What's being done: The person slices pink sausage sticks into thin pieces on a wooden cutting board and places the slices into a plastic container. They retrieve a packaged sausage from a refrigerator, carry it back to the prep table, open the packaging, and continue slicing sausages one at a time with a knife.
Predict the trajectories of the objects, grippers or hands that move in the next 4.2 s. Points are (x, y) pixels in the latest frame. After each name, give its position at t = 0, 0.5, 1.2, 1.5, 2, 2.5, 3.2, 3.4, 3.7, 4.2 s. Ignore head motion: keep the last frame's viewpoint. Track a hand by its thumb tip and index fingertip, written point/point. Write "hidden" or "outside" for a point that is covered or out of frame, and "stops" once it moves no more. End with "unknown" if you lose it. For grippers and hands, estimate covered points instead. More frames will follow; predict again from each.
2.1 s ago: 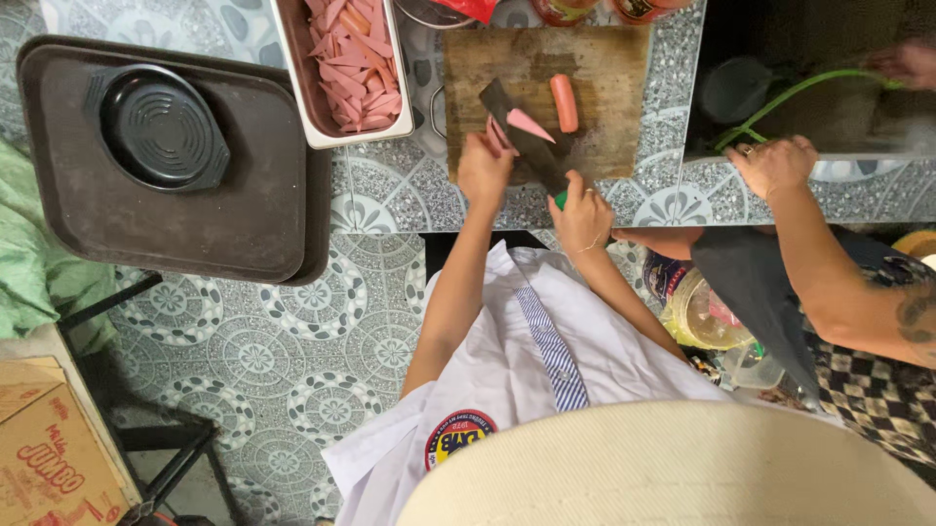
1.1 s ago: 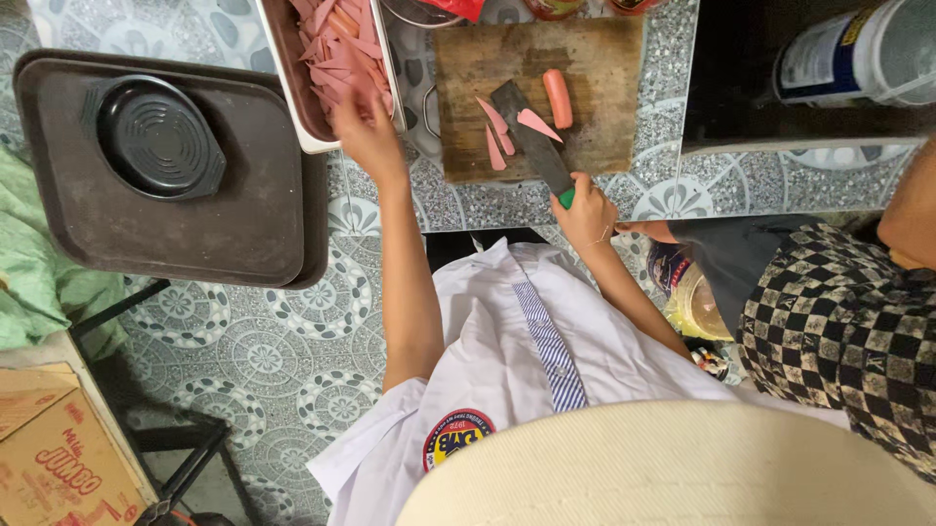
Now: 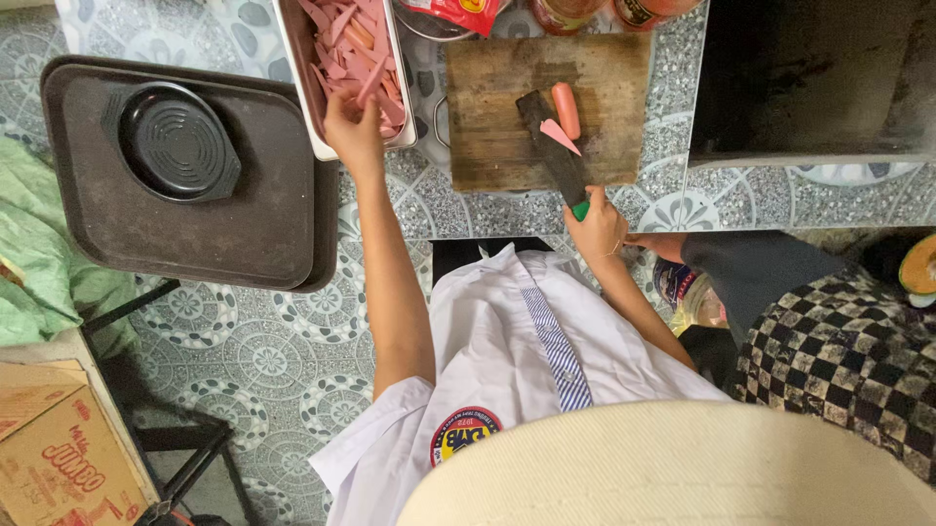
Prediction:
green-handled knife: (557, 155) (591, 146) (498, 153) (458, 146) (570, 170) (593, 190) (508, 159) (502, 158) (499, 163) (505, 165)
pink sausage piece: (566, 110) (566, 110) (566, 110) (566, 110) (566, 110) (563, 135) (487, 156) stops
pointed pink sausage slice: (557, 134) (598, 123) (489, 129) (436, 121) (362, 74) hidden hidden hidden hidden hidden
left hand: (370, 73)/(362, 69) (547, 124)/(546, 97) (496, 125)/(482, 103) (447, 118)/(431, 106) (404, 80)/(396, 49) (559, 120)/(578, 103) (499, 155)/(487, 147) (503, 150)/(486, 148) (503, 147)/(484, 142) (506, 144)/(489, 136)
right hand: (557, 194)/(585, 169) (579, 187)/(612, 168) (520, 187)/(535, 154) (484, 181)/(497, 149) (551, 190)/(566, 187) (578, 222)/(585, 216) (509, 195)/(521, 164) stops

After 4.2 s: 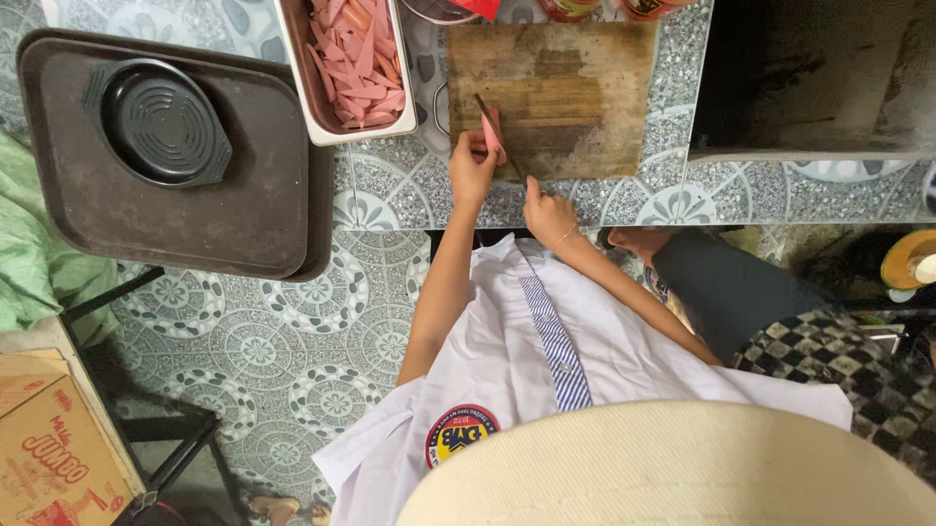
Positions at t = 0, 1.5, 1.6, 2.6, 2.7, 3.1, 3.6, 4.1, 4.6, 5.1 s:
green-handled knife: (506, 148) (488, 128) (489, 128) (527, 187) (523, 184) (518, 181) (533, 165) (516, 170) (510, 162) (517, 176)
pink sausage half: hidden hidden hidden hidden hidden (502, 132) (520, 126) (565, 118) stops
left hand: (507, 126)/(489, 117) (509, 133)/(491, 116) (509, 132)/(489, 116) (506, 140)/(485, 123) (501, 140)/(481, 128) (496, 138)/(476, 132) (504, 151)/(479, 127) (512, 138)/(497, 124) stops
right hand: (511, 181)/(515, 147) (508, 164)/(507, 140) (509, 165)/(508, 142) (551, 239)/(562, 222) (545, 230)/(554, 212) (523, 209)/(535, 197) (534, 195)/(546, 177) (518, 201)/(528, 184) (514, 201)/(526, 177) (524, 213)/(538, 190)

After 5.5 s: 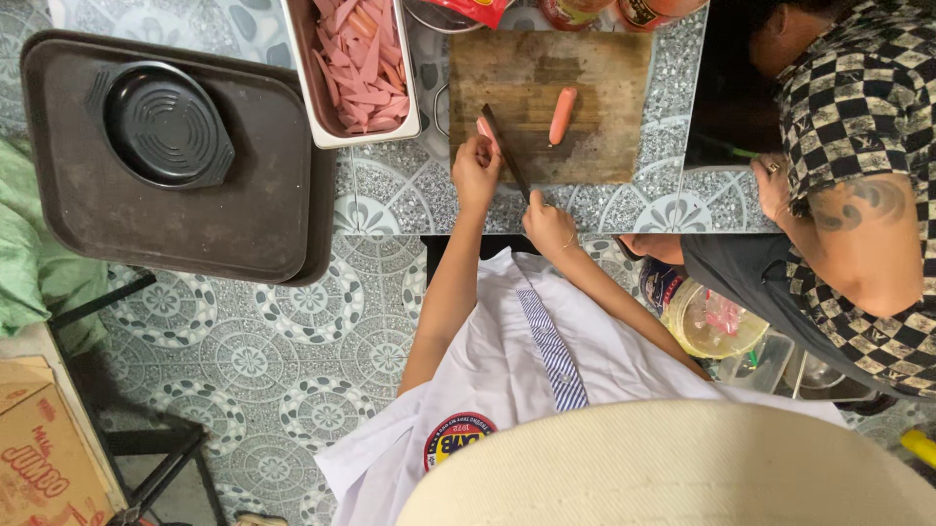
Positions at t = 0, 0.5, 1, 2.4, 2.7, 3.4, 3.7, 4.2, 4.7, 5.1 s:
green-handled knife: (510, 158) (501, 145) (513, 156) (501, 147) (497, 143) (495, 140) (498, 146) (492, 141) (486, 139) (506, 145)
right hand: (515, 195)/(528, 175) (504, 188)/(516, 152) (511, 184)/(526, 170) (503, 182)/(517, 157) (500, 180)/(513, 152) (502, 176)/(513, 153) (502, 183)/(515, 169) (499, 182)/(510, 162) (496, 177)/(504, 154) (507, 180)/(519, 164)

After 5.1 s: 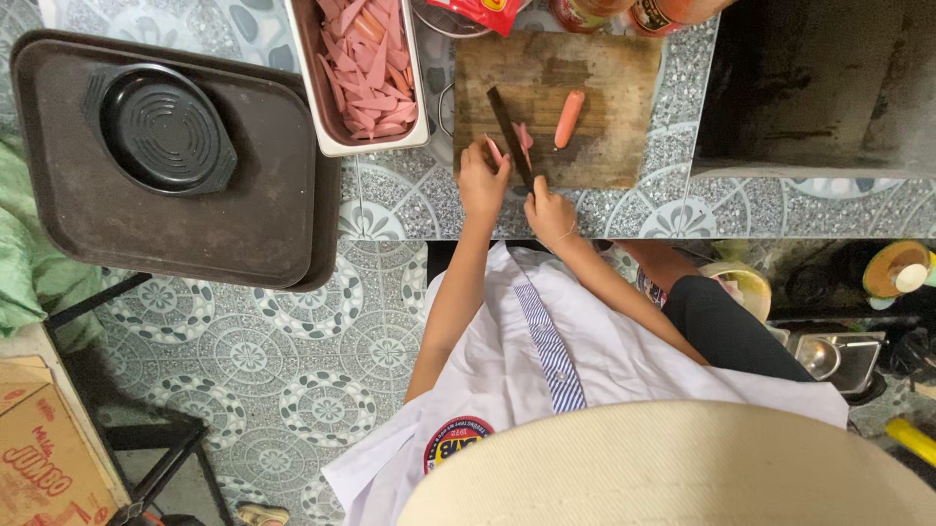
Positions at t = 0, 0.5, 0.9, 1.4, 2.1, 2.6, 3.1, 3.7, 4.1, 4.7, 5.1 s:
green-handled knife: (513, 143) (517, 147) (518, 161) (523, 166) (564, 169) (580, 176) (554, 173) (607, 174) (546, 175) (511, 183) (507, 172)
pink sausage piece: (493, 150) (498, 156) (512, 151) (532, 149) (535, 140) (558, 134) (388, 91) hidden hidden hidden hidden
pink sausage half: (567, 118) (567, 118) (567, 118) (567, 118) (567, 118) (567, 118) (567, 118) (568, 120) (480, 153) (489, 160) (489, 159)
left hand: (511, 138)/(484, 119) (503, 138)/(493, 129) (548, 151)/(498, 131) (543, 145)/(525, 133) (531, 124)/(505, 99) (550, 117)/(539, 116) (418, 67)/(405, 63) (579, 148)/(600, 130) (502, 150)/(477, 142) (509, 159)/(492, 162) (506, 155)/(490, 159)
right hand: (514, 179)/(527, 163) (529, 190)/(544, 156) (532, 204)/(548, 166) (534, 209)/(553, 165) (559, 203)/(571, 185) (570, 213)/(584, 192) (548, 207)/(560, 188) (588, 210)/(590, 200) (543, 209)/(556, 176) (516, 217)/(522, 184) (512, 209)/(522, 183)

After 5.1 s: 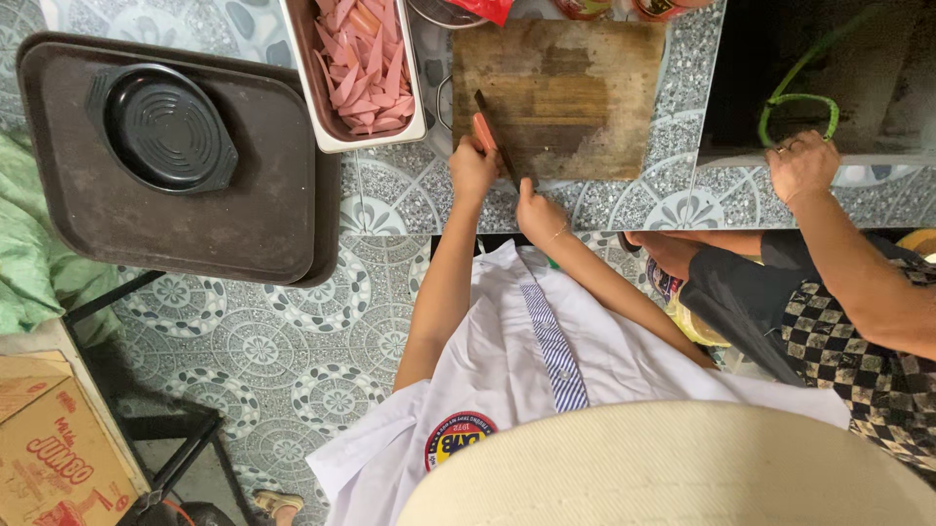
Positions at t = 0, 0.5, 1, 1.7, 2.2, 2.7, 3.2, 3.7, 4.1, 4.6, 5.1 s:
green-handled knife: (502, 145) (502, 148) (513, 155) (504, 141) (508, 150) (514, 154) (511, 148) (502, 136) (517, 159) (515, 153) (526, 156)
pink sausage half: (484, 133) (484, 134) (490, 131) (489, 131) (490, 130) (492, 129) (492, 131) (491, 131) (492, 133) (493, 133) (508, 143)
right hand: (507, 183)/(518, 156) (505, 189)/(519, 159) (515, 190)/(528, 169) (508, 189)/(522, 153) (505, 182)/(521, 157) (510, 182)/(525, 162) (511, 184)/(523, 159) (507, 174)/(520, 146) (521, 190)/(534, 179) (515, 189)/(529, 168) (525, 191)/(538, 176)

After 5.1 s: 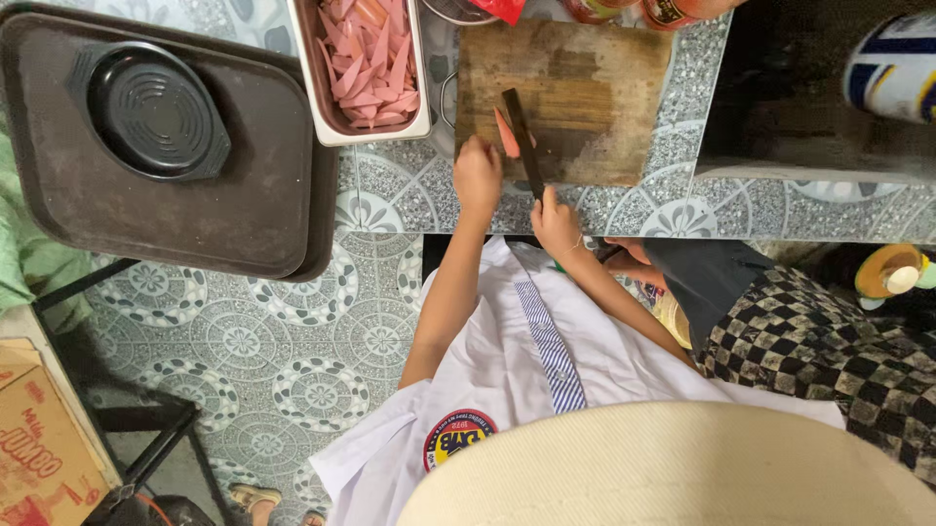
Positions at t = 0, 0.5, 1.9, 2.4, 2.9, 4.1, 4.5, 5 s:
green-handled knife: (525, 148) (527, 153) (523, 159) (522, 162) (516, 151) (527, 168) (559, 151) (575, 146)
pink sausage half: (506, 134) (503, 155) (503, 137) (502, 137) (500, 140) (502, 143) (505, 125) (525, 111)
left hand: (498, 130)/(489, 129) (509, 147)/(512, 128) (525, 139)/(506, 132) (522, 142)/(504, 133) (522, 140)/(505, 135) (517, 132)/(497, 124) (515, 115)/(501, 123) (569, 139)/(543, 94)
right hand: (522, 184)/(536, 169) (528, 190)/(543, 180) (526, 195)/(538, 185) (527, 200)/(539, 188) (521, 194)/(533, 171) (534, 196)/(546, 182) (553, 165)/(562, 145) (569, 173)/(582, 154)

